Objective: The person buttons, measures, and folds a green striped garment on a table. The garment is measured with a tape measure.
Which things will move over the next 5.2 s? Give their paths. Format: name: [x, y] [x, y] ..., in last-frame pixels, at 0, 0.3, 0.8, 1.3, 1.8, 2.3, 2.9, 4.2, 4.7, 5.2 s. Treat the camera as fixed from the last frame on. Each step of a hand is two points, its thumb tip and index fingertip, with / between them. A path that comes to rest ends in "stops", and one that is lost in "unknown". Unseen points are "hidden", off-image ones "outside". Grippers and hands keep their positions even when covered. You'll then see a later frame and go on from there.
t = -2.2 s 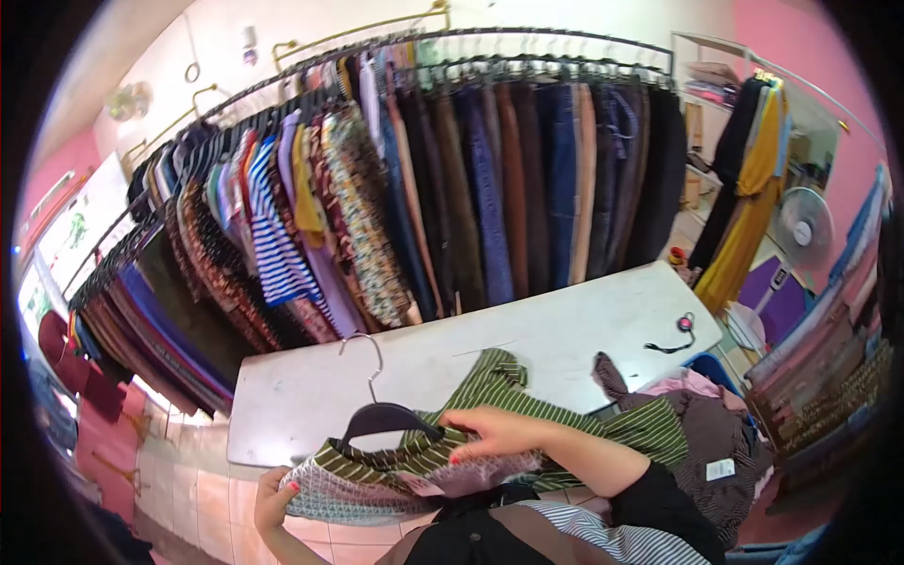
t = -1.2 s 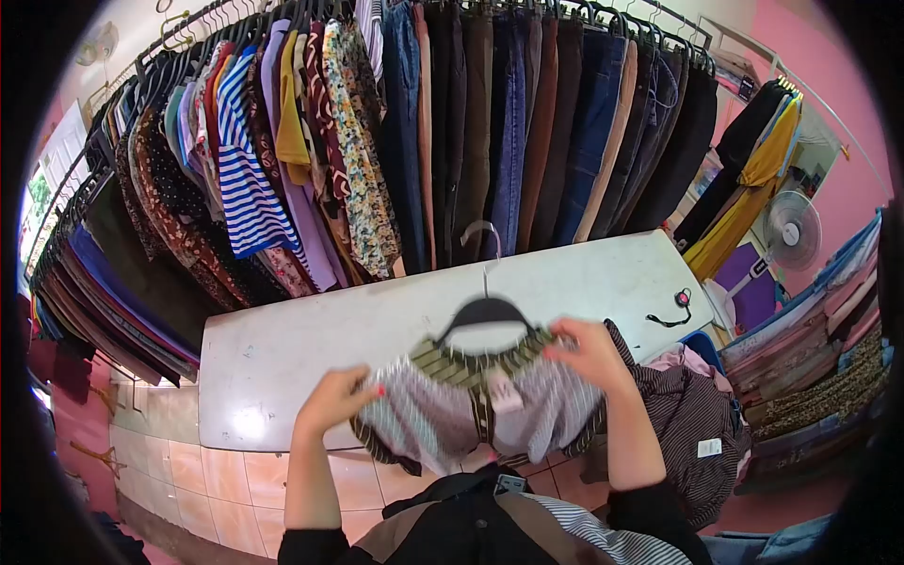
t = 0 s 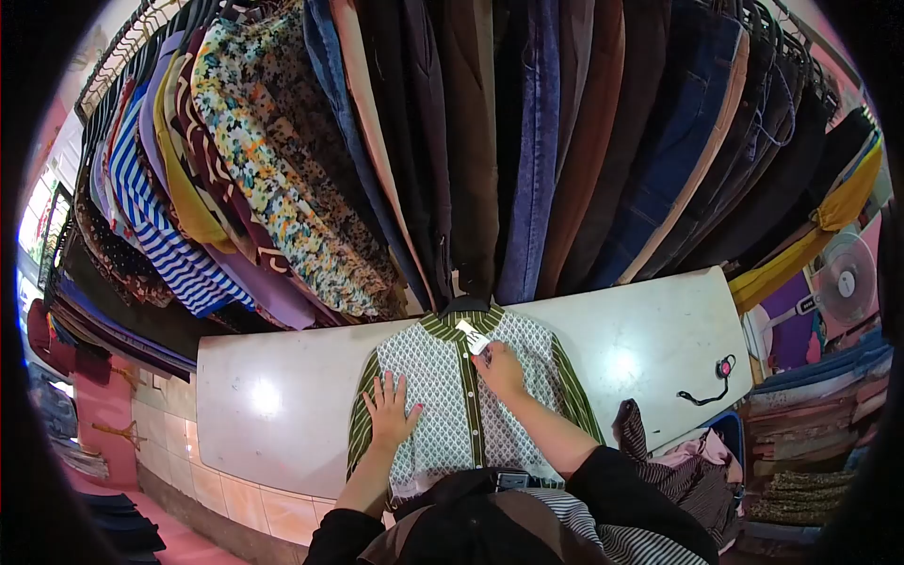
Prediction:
left hand: [419, 409]/[401, 378] [415, 402]/[400, 378] [471, 365]/[458, 353] [462, 361]/[460, 357] [459, 361]/[458, 359] [459, 361]/[458, 359] [453, 383]/[452, 372] [464, 398]/[465, 393] [470, 438]/[470, 433] [468, 435]/[468, 432]
right hand: [476, 357]/[490, 348] [478, 320]/[480, 316] [481, 330]/[488, 327] [472, 358]/[473, 355] [471, 359]/[471, 356] [468, 359]/[470, 358] [475, 368]/[477, 365] [473, 396]/[474, 396] [481, 434]/[484, 429] [479, 434]/[482, 430]

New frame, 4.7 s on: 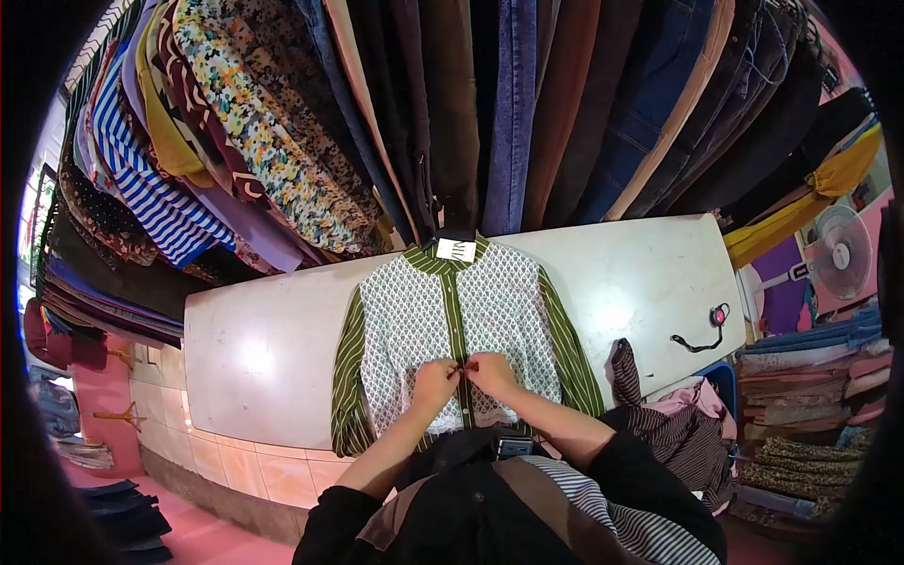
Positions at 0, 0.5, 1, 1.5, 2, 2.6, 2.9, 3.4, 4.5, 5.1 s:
left hand: [456, 375]/[456, 370] [455, 373]/[454, 370] [452, 372]/[454, 367] [449, 407]/[450, 397] [462, 413]/[459, 409] [428, 414]/[406, 387] [427, 390]/[404, 360] [421, 356]/[401, 328] [463, 390]/[462, 387] [461, 389]/[459, 386]
right hand: [468, 372]/[471, 367] [466, 372]/[469, 367] [461, 372]/[464, 371] [470, 394]/[472, 390] [472, 410]/[474, 407] [498, 394]/[510, 371] unknown

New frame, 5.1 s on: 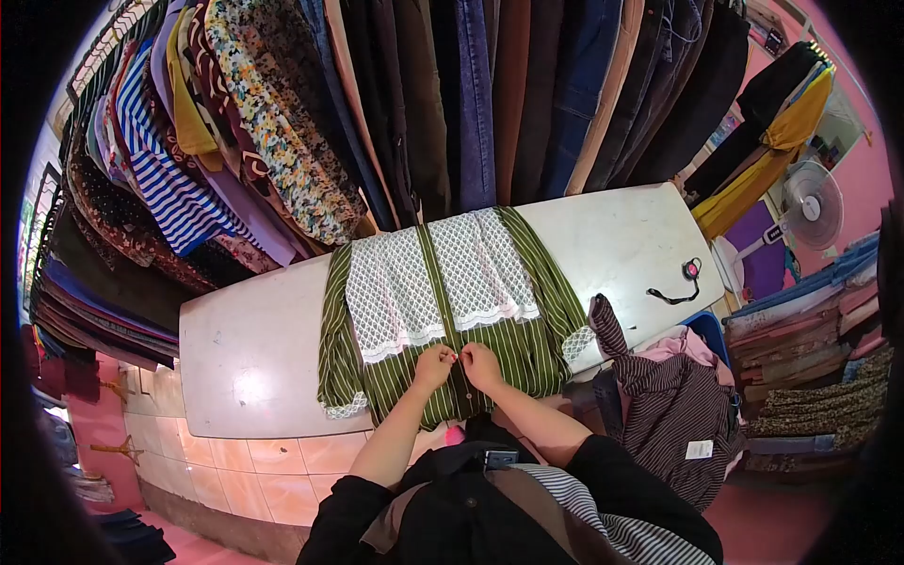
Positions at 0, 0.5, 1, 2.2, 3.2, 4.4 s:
green striped garment with white lace on a hanger: [449, 311] [447, 314] [449, 319] [446, 317] [438, 314] [434, 296]
left hand: [452, 356]/[450, 355] [451, 363]/[453, 354] [465, 402]/[464, 395] [456, 378]/[445, 368] [418, 371]/[400, 351] [427, 325]/[423, 319]
right hand: [463, 355]/[465, 355] [460, 358]/[461, 357] [474, 395]/[477, 393] [467, 382]/[467, 374] [468, 360]/[474, 345] [446, 321]/[437, 315]

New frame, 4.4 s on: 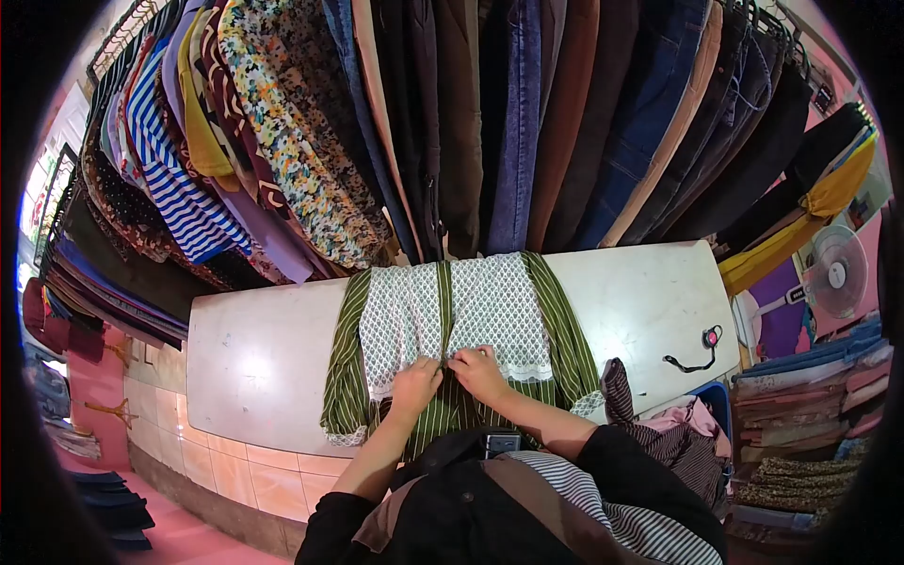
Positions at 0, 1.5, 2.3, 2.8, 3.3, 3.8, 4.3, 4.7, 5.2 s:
green striped garment with white lace on a hanger: [449, 346] [456, 364] [453, 362] [439, 443] [424, 523] [441, 456] [475, 382] [495, 360] [497, 363]
left hand: [438, 374]/[435, 368] [279, 411]/[280, 418] [393, 319]/[388, 301] [369, 436]/[362, 418] [355, 512]/[357, 499] [376, 403]/[372, 390] [409, 328]/[401, 320] [412, 309]/[404, 301] [404, 331]/[395, 325]
right hand: [458, 372]/[450, 366] [651, 369]/[649, 368] [493, 305]/[496, 290] [475, 424]/[481, 406] [490, 521]/[495, 503] [510, 395]/[523, 379] [515, 343]/[530, 327] [563, 295]/[569, 296] [693, 326]/[707, 320]

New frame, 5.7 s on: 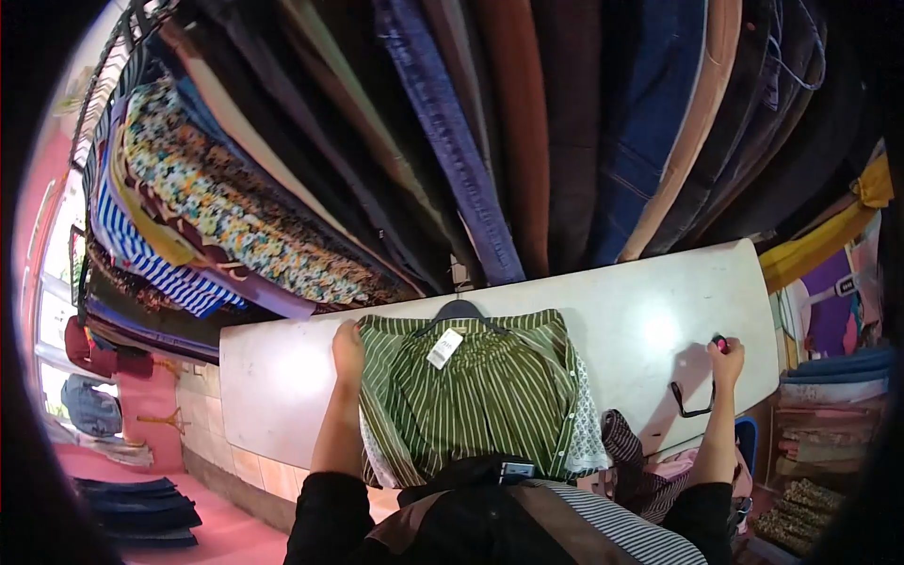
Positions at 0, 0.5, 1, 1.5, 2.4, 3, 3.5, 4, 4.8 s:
pink and black tape measure with strap: [722, 345] [481, 384] [524, 342] [543, 334] [543, 347] [533, 449] [594, 441] [539, 455] [597, 419]
left hand: [356, 327]/[355, 324] [463, 386]/[469, 380] [404, 346]/[404, 342] [402, 345]/[401, 341] [407, 388]/[382, 362] [463, 472]/[465, 450] [458, 471]/[459, 457] [479, 462]/[480, 460] [459, 440]/[456, 438]
right hand: [712, 347]/[722, 340] [469, 398]/[477, 381] [508, 349]/[525, 336] [526, 340]/[544, 327] [522, 366]/[528, 341] [519, 469]/[525, 443] [571, 458]/[591, 442] [516, 469]/[533, 453] [579, 423]/[597, 415]

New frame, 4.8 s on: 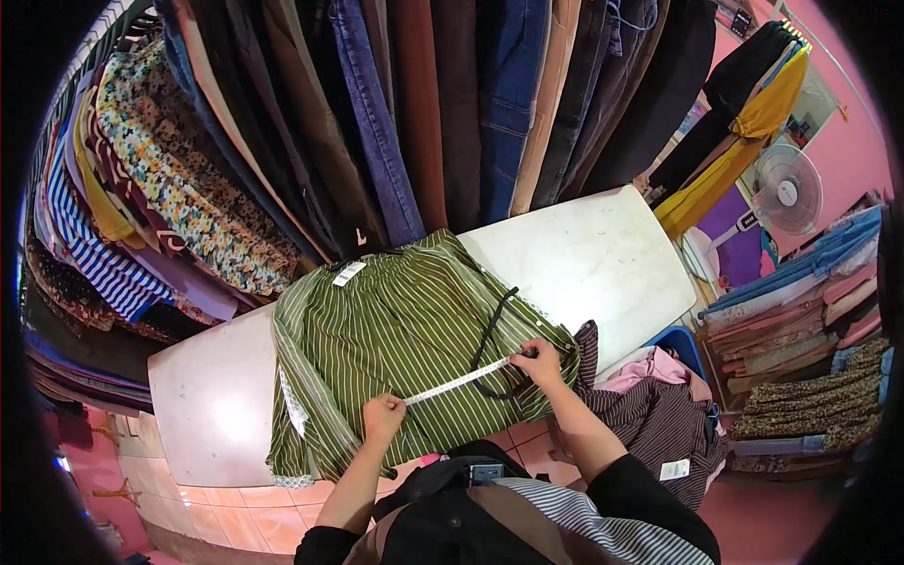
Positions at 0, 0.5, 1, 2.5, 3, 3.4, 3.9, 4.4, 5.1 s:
green striped garment with white lace on a hanger: [410, 353] [410, 353] [391, 360] [371, 372] [373, 368] [373, 368] [373, 368] [378, 354] [359, 371]
pink and black tape measure with strap: [528, 355] [511, 361] [406, 416] [388, 420] [385, 412] [417, 403] [362, 418] [429, 276] [398, 282]
left hand: [401, 404]/[399, 404] [403, 404]/[403, 404] [349, 442]/[336, 438] [303, 422]/[296, 407] [298, 404]/[297, 402] [287, 397]/[286, 396] [346, 422]/[345, 417] [423, 404]/[373, 375] [335, 444]/[285, 452]
right hand: [513, 357]/[527, 348] [495, 368]/[507, 356] [392, 423]/[400, 407] [370, 423]/[381, 413] [364, 418]/[385, 408] [400, 403]/[422, 397] [350, 429]/[358, 412] [423, 292]/[424, 268] [398, 292]/[400, 281]

